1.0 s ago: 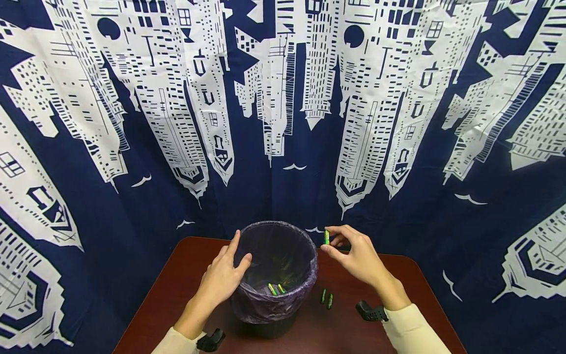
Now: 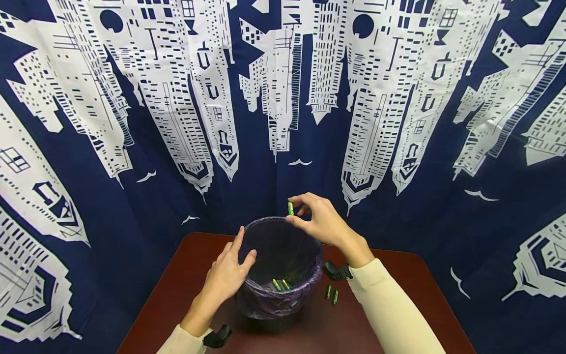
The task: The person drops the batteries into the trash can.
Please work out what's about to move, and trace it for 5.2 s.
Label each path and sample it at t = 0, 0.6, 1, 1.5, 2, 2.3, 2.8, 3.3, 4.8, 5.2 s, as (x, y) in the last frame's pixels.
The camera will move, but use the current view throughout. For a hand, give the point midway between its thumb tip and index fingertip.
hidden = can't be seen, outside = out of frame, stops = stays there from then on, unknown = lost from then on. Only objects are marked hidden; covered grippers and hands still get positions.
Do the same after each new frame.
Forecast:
right hand: (293, 211) (301, 218) (317, 228) (333, 240) (342, 261) (341, 274) (339, 290) (337, 296) (339, 298) (341, 296)

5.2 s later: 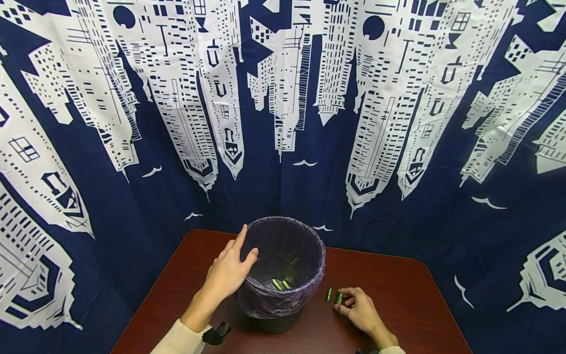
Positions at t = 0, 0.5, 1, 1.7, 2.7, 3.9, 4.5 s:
green and black battery: (339, 299) (342, 292) (341, 278) (339, 247) (294, 211) hidden hidden
right hand: (343, 300) (345, 292) (343, 277) (342, 247) (297, 212) (306, 215) (326, 230)

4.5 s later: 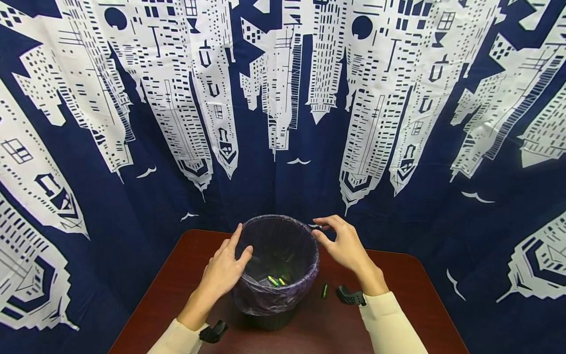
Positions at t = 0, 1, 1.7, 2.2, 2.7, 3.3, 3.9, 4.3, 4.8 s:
right hand: (320, 227) (334, 261) (334, 279) (330, 287) stops

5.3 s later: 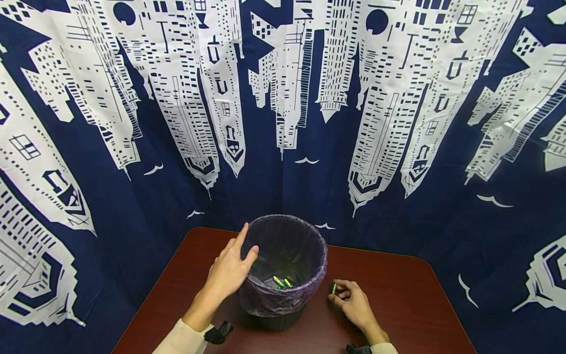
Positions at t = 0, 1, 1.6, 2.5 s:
green and black battery: (334, 289) (338, 257) (337, 233) (296, 215)
right hand: (338, 289) (342, 258) (339, 233) (299, 216)

